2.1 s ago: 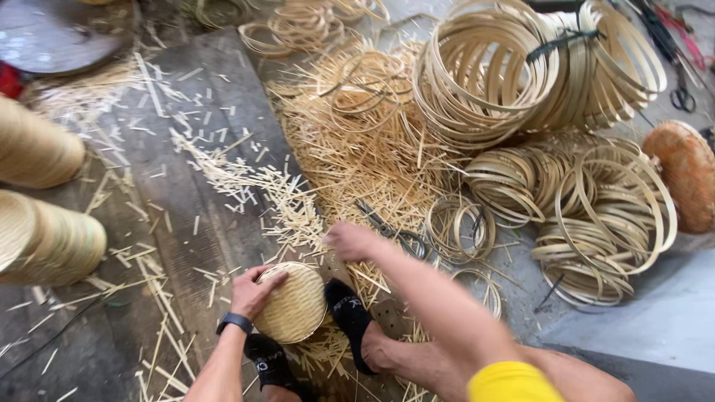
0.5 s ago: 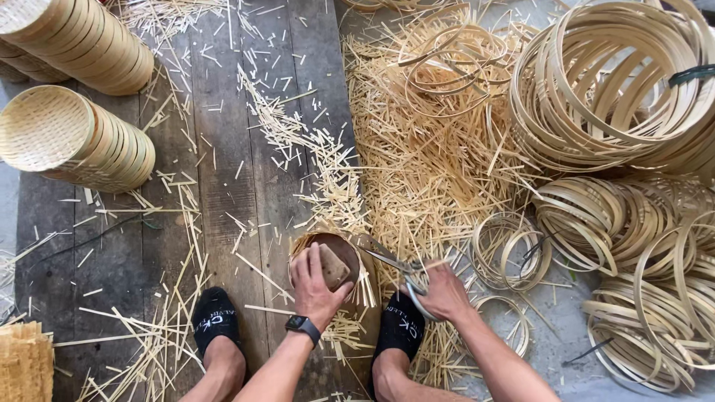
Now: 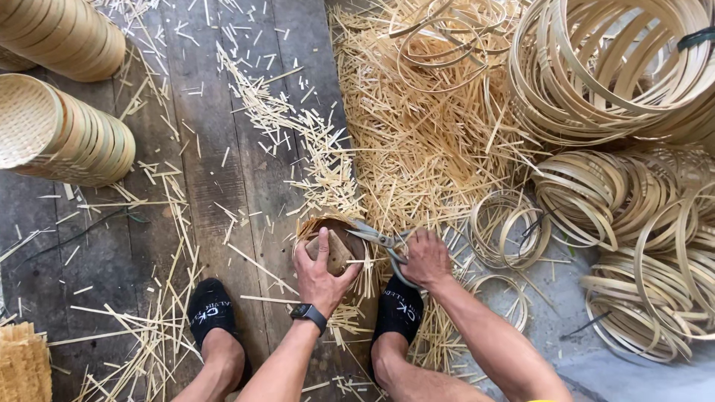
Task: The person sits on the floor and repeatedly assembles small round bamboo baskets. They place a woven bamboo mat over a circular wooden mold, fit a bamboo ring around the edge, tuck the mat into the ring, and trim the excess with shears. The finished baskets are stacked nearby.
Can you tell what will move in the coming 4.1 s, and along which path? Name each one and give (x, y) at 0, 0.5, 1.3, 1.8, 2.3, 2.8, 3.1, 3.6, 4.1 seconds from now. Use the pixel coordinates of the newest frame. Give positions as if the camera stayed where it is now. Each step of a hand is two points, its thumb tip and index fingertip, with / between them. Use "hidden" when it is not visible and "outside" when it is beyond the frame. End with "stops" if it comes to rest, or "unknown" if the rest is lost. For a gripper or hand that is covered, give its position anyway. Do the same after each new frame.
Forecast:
metal shears: (385, 243) (377, 231) (390, 235) (387, 239) (382, 238) (382, 231) (373, 228) (375, 236) (381, 239)
left hand: (357, 265)/(324, 225) (355, 260)/(328, 219) (341, 272)/(309, 226) (350, 269)/(323, 228) (341, 275)/(341, 233) (344, 270)/(344, 235) (342, 277)/(349, 244) (345, 271)/(330, 228) (334, 277)/(330, 232)
right hand: (392, 254)/(413, 243) (386, 242)/(404, 224) (408, 237)/(412, 234) (403, 247)/(408, 244) (401, 241)/(409, 237) (403, 243)/(408, 232) (399, 245)/(408, 228) (404, 242)/(408, 236) (405, 245)/(411, 244)

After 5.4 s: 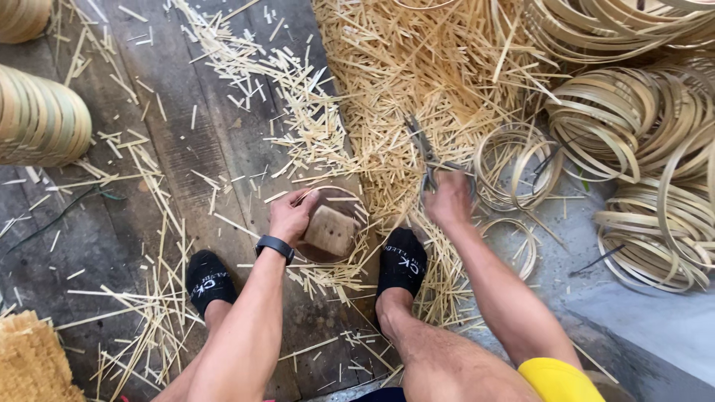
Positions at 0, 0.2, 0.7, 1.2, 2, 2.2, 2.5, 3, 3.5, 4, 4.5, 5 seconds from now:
small round woven bamboo basket: (330, 224) (351, 221) (360, 218) (381, 226) (413, 221) (371, 225) (344, 221) (288, 252) (110, 36) outside stops
round wooden mold with block handle: (330, 229) (342, 231) (329, 222) (323, 218) (338, 209) (342, 211) (346, 208) (364, 220) (380, 227) (336, 224) (289, 194) (329, 197)
large bamboo ring: (693, 192) (693, 192) (693, 192) (693, 192) (693, 192) (693, 192) (693, 192) (693, 192) (693, 192) (693, 192) (693, 192) outside
left hand: (315, 195)/(311, 193) (334, 195)/(329, 185) (299, 202)/(288, 202) (291, 225)/(289, 222) (314, 231)/(307, 213) (322, 206)/(316, 192) (319, 194)/(316, 189) (261, 205)/(269, 211) (201, 176)/(206, 173) (297, 210)/(310, 212) (259, 214)/(240, 213) (392, 187)/(386, 170)
right hand: (418, 196)/(428, 184) (368, 208)/(370, 203) (366, 217)/(371, 209) (365, 207)/(369, 209) (349, 237)/(354, 200) (328, 245)/(351, 206) (337, 235)/(363, 205) (367, 242)/(377, 209) (384, 245)/(389, 218) (378, 216)/(362, 206) (654, 172)/outside (643, 206)/(635, 206)

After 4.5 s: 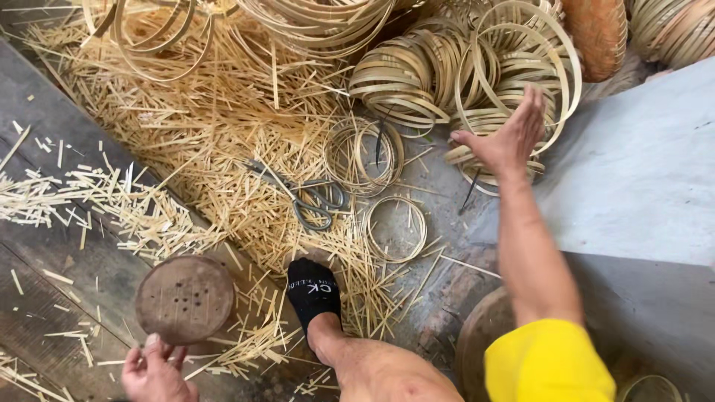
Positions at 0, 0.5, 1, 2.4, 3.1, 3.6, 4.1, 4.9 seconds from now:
large bamboo ring: (525, 76) (499, 95) (282, 221) (290, 277) (307, 243) (321, 263) (307, 327) (287, 272)
large bamboo ring: (512, 92) (507, 95) (290, 232) (295, 293) (329, 247) (328, 254) (297, 262) (292, 281)
left hand: (155, 340)/(137, 348) (227, 266)/(218, 253) (286, 283)/(290, 249) (315, 320)/(321, 292) (312, 331)/(314, 323) (294, 313)/(288, 285) (263, 316)/(270, 292) (343, 323)/(323, 293)
right hand: (457, 132)/(530, 87) (454, 165)/(451, 167) (330, 292)/(315, 295) (327, 293)/(325, 290) (387, 223)/(364, 218) (360, 247)/(366, 241) (355, 296)/(349, 266) (348, 284)/(339, 274)

